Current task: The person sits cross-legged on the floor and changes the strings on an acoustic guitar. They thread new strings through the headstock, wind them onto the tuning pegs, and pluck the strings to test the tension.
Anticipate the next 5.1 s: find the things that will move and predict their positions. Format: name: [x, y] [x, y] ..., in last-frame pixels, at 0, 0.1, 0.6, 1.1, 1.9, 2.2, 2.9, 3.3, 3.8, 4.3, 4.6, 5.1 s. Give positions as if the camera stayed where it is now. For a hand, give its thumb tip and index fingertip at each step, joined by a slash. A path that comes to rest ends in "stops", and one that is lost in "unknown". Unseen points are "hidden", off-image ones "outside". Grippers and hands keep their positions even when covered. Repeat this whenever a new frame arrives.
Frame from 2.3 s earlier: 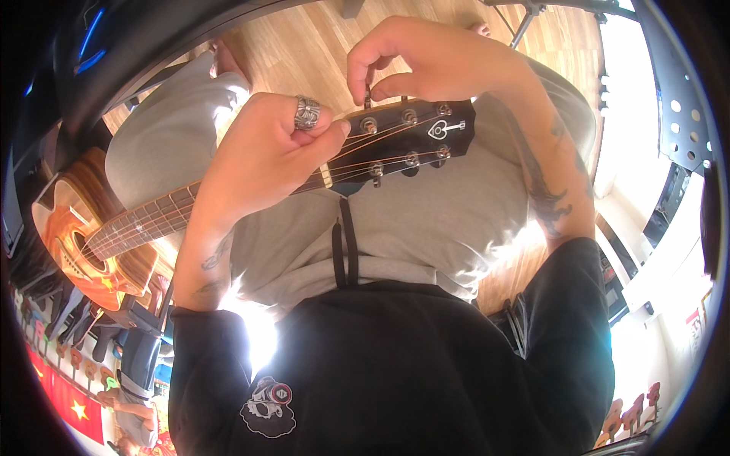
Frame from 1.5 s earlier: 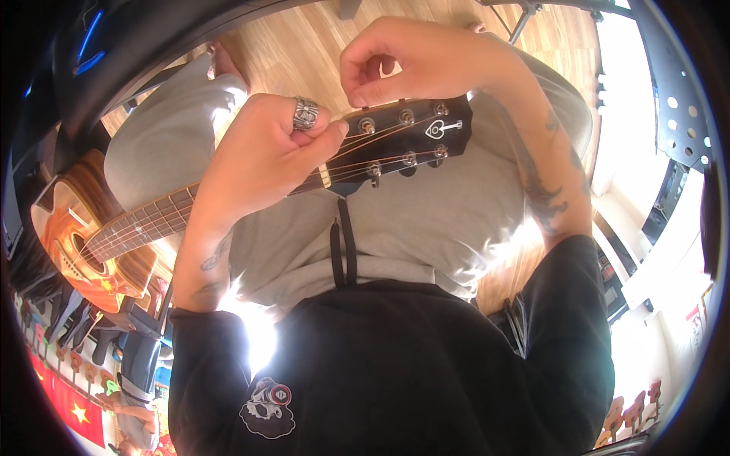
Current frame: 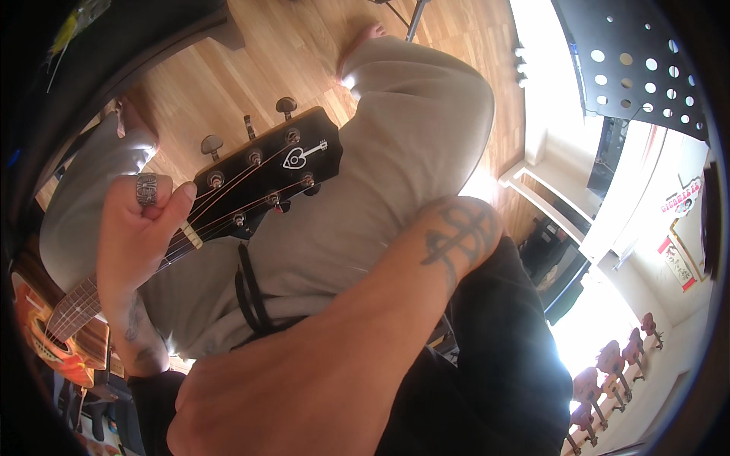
left hand: [188, 187]/[150, 224] [193, 188]/[153, 222] [198, 188]/[157, 220] [199, 189]/[159, 224] [204, 190]/[157, 225] stops
right hand: outside outside [131, 398]/[162, 324] [199, 154]/[215, 139] [217, 154]/[229, 143] [225, 151]/[225, 144] [203, 151]/[231, 139] [222, 157]/[233, 148] [232, 141]/[229, 141] [212, 150]/[221, 140] [209, 158]/[227, 140] [230, 141]/[222, 146]

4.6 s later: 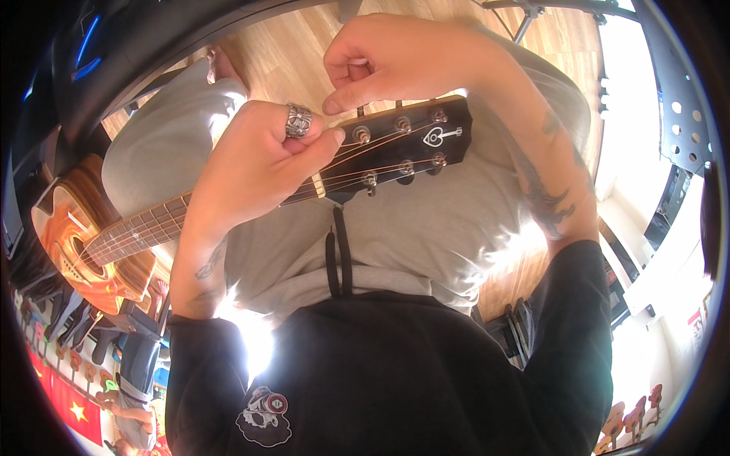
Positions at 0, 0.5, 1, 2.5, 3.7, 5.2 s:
wooden acoustic guitar: [141, 230] [143, 227] [144, 225] [142, 226] [120, 244] [128, 250]
left hand: [335, 139]/[277, 161] [334, 139]/[276, 162] [331, 139]/[274, 162] [331, 138]/[277, 164] [335, 126]/[335, 96] [303, 105]/[248, 125]
right hand: [344, 109]/[361, 98] [366, 100]/[357, 102] [346, 99]/[355, 97] [354, 108]/[358, 106] [342, 96]/[350, 93] [329, 88]/[339, 77]

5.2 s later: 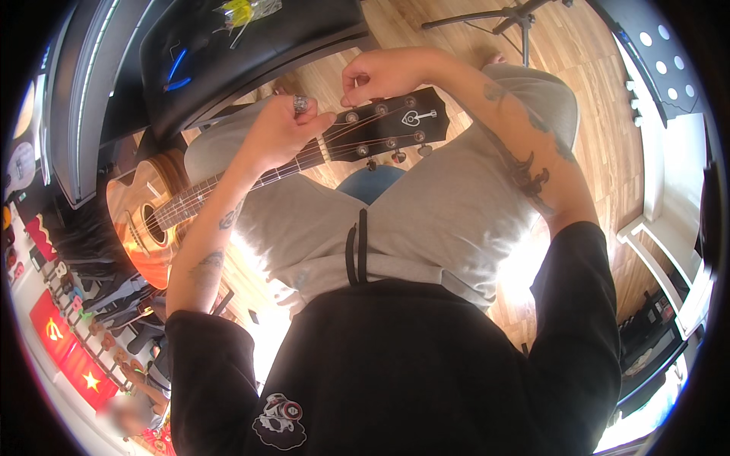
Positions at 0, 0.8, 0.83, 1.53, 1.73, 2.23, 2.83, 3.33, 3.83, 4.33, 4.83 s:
right hand: [347, 106]/[358, 100] [355, 104]/[345, 101] [356, 104]/[345, 102] [352, 105]/[352, 108] [347, 106]/[349, 104] [345, 103]/[345, 103] [341, 105]/[353, 107] [354, 102]/[350, 105] [355, 100]/[342, 102] [349, 107]/[349, 103] [361, 102]/[347, 106]

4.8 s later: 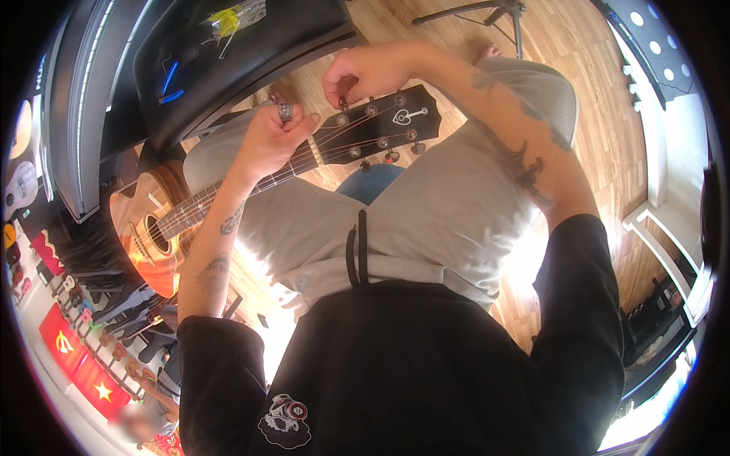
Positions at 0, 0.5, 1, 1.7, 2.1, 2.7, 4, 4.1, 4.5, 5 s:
right hand: [352, 102]/[339, 108] [338, 108]/[339, 110] [341, 111]/[352, 105] [342, 109]/[343, 109] [338, 104]/[337, 100] [347, 104]/[356, 103] [362, 92]/[357, 92] [370, 96]/[366, 95] [351, 103]/[356, 102] [354, 107]/[349, 110]

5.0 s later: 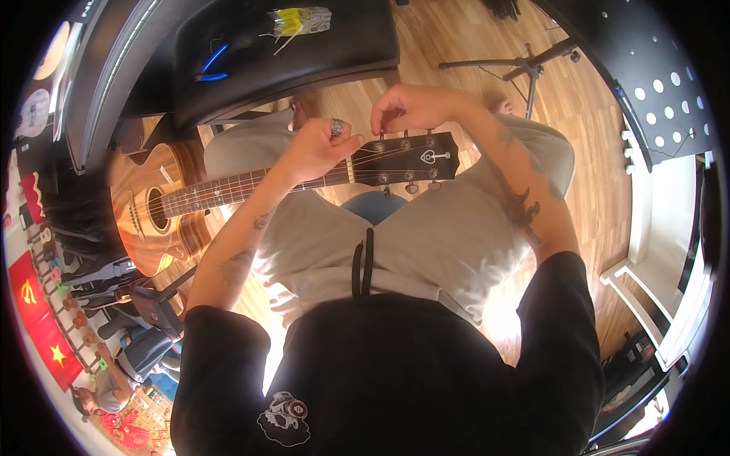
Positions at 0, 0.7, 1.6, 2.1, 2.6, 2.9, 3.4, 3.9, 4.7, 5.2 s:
wooden acoustic guitar: [211, 194] [214, 192] [200, 203] [199, 199] [198, 198] [196, 200] [201, 190] [209, 192] stops
left hand: [358, 140]/[324, 148] [357, 139]/[323, 146] [364, 139]/[333, 145] [367, 134]/[336, 138] [368, 134]/[338, 138] [367, 135]/[335, 138] [373, 133]/[341, 140] [363, 138]/[329, 147] stops
right hand: [385, 133]/[379, 134] [385, 126]/[376, 133] [517, 424]/[532, 409] [464, 450]/[484, 435] outside/[466, 446] outside outside/[455, 437] [368, 85]/[358, 76] [379, 127]/[378, 123] [374, 124]/[388, 124]

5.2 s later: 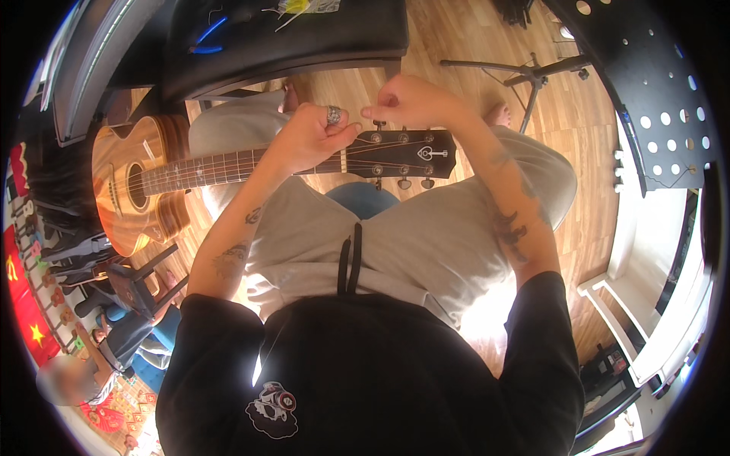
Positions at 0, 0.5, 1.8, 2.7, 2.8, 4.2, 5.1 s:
left hand: [358, 128]/[319, 136] [358, 135]/[321, 138] [361, 138]/[318, 132] [361, 139]/[318, 134] [361, 139]/[318, 134] [381, 141]/[345, 133] [383, 140]/[358, 135]
right hand: [373, 115]/[387, 115] [385, 124]/[374, 122] [374, 123]/[373, 122] [376, 125]/[380, 128] [372, 121]/[378, 125] [394, 117]/[389, 116] [396, 112]/[399, 115]

